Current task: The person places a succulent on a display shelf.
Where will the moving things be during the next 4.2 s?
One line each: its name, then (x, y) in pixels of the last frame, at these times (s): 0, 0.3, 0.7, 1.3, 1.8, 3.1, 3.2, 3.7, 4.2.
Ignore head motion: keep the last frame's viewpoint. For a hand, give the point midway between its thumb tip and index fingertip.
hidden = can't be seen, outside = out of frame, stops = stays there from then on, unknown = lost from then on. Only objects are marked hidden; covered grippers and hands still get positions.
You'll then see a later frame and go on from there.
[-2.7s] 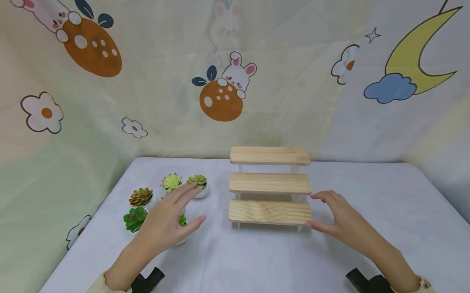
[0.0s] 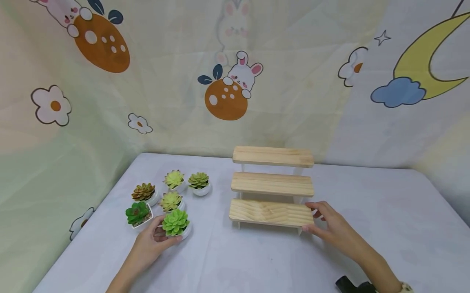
bright green succulent in round white pot: (176, 225) (179, 224) (194, 221) (236, 210) (268, 205) (293, 208) stops
left hand: (177, 227) (181, 226) (197, 223) (238, 213) (270, 209) (293, 210) (294, 209) (294, 210) (284, 205)

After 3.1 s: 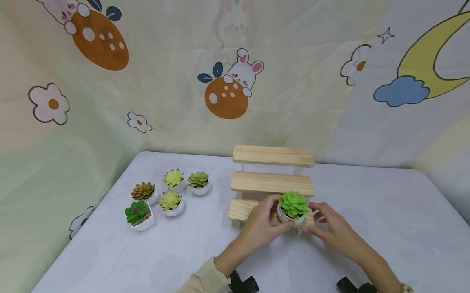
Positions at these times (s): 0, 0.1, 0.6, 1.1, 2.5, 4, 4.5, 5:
left hand: (293, 210) (294, 210) (294, 210) (285, 206) (181, 202) (130, 210) (133, 219) (134, 221)

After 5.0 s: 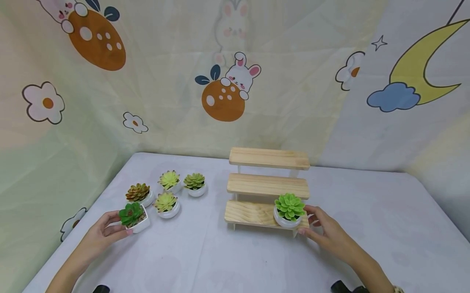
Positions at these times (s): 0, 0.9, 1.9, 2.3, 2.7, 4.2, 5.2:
dark green succulent in square white pot: (134, 217) (135, 213) (143, 204) (150, 200) (173, 196) (243, 196) (254, 205)
left hand: (128, 223) (129, 219) (137, 208) (145, 204) (167, 200) (238, 198) (250, 207)

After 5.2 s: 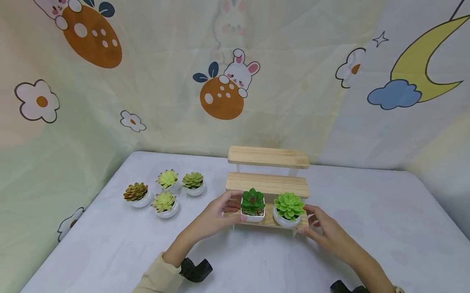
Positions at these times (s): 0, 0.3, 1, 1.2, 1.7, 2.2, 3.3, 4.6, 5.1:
left hand: (249, 207) (248, 206) (237, 201) (227, 193) (211, 188) (177, 191) (163, 198) (165, 206) (165, 207)

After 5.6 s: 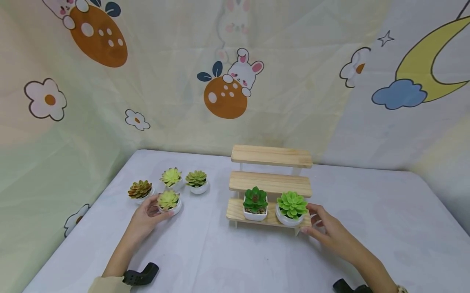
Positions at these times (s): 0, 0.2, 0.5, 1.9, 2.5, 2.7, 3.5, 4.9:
pale green succulent in round white pot: (169, 202) (170, 202) (169, 201) (215, 175) (256, 168) (265, 169) (281, 173) (289, 176)
left hand: (168, 204) (169, 205) (168, 204) (214, 179) (255, 171) (263, 172) (281, 176) (280, 178)

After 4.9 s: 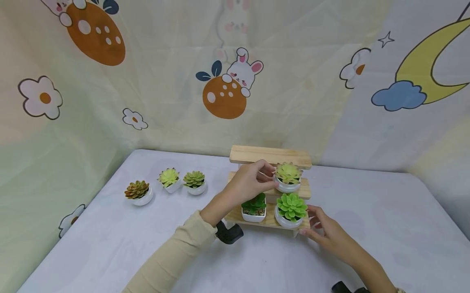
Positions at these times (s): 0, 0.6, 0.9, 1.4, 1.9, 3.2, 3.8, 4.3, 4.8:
left hand: (279, 179) (259, 175) (245, 175) (202, 175) (167, 179) (132, 186) (135, 191) (137, 195) (140, 195)

